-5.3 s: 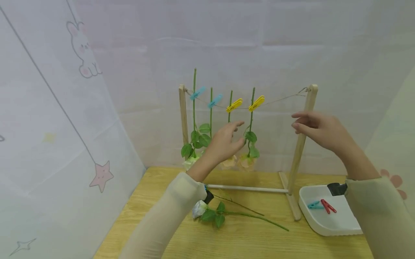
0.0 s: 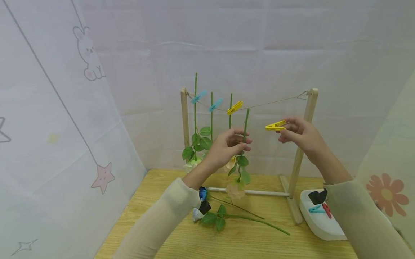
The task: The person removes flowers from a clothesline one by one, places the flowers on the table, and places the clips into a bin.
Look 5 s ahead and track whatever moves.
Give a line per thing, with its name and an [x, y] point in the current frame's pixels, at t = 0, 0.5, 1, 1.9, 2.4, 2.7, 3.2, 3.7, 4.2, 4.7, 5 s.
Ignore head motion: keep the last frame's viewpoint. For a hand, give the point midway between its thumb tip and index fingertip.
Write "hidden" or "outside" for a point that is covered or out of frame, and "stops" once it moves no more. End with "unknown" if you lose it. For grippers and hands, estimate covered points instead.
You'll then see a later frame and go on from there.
peach rose with green stem: [242, 160] [236, 169] [227, 184] [213, 182] [207, 189] [206, 191] [212, 196] [211, 197] [212, 196] [216, 197] [217, 198]
yellow clothespin: [276, 126] [285, 138] [290, 150] [310, 172] [319, 183] [324, 187] [329, 191] [330, 193] [335, 196] [337, 198] [338, 200]
left hand: [243, 140] [241, 155] [238, 164] [234, 177] [237, 184] [241, 187] [246, 199] [246, 203] [248, 205] [249, 210] [248, 212]
right hand: [274, 128] [283, 140] [289, 152] [309, 174] [319, 185] [324, 189] [329, 194] [330, 195] [336, 197] stops

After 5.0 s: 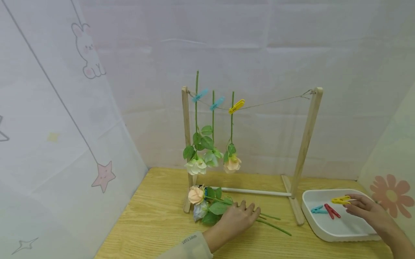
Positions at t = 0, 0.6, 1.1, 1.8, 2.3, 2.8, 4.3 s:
yellow clothespin: [342, 201] [343, 202] [340, 204] [347, 211] [347, 211] [347, 211] hidden
left hand: [249, 212] [248, 211] [246, 210] [237, 194] [228, 180] [223, 171] unknown
right hand: [339, 201] [342, 201] [339, 205] [342, 198] [332, 184] [323, 176] unknown

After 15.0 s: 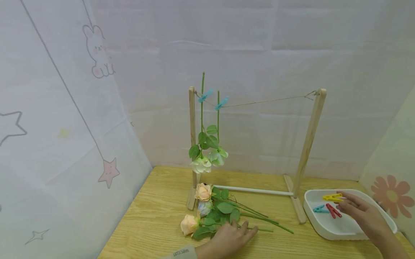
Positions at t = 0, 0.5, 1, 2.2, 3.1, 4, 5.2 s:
yellow clothespin: [333, 198] [330, 204] [327, 208] [325, 215] [328, 220] stops
left hand: [247, 232] [248, 235] [247, 232] [239, 221] [227, 202] [216, 178] unknown
right hand: [333, 197] [330, 203] [327, 208] [323, 213] [327, 206] [311, 185] unknown

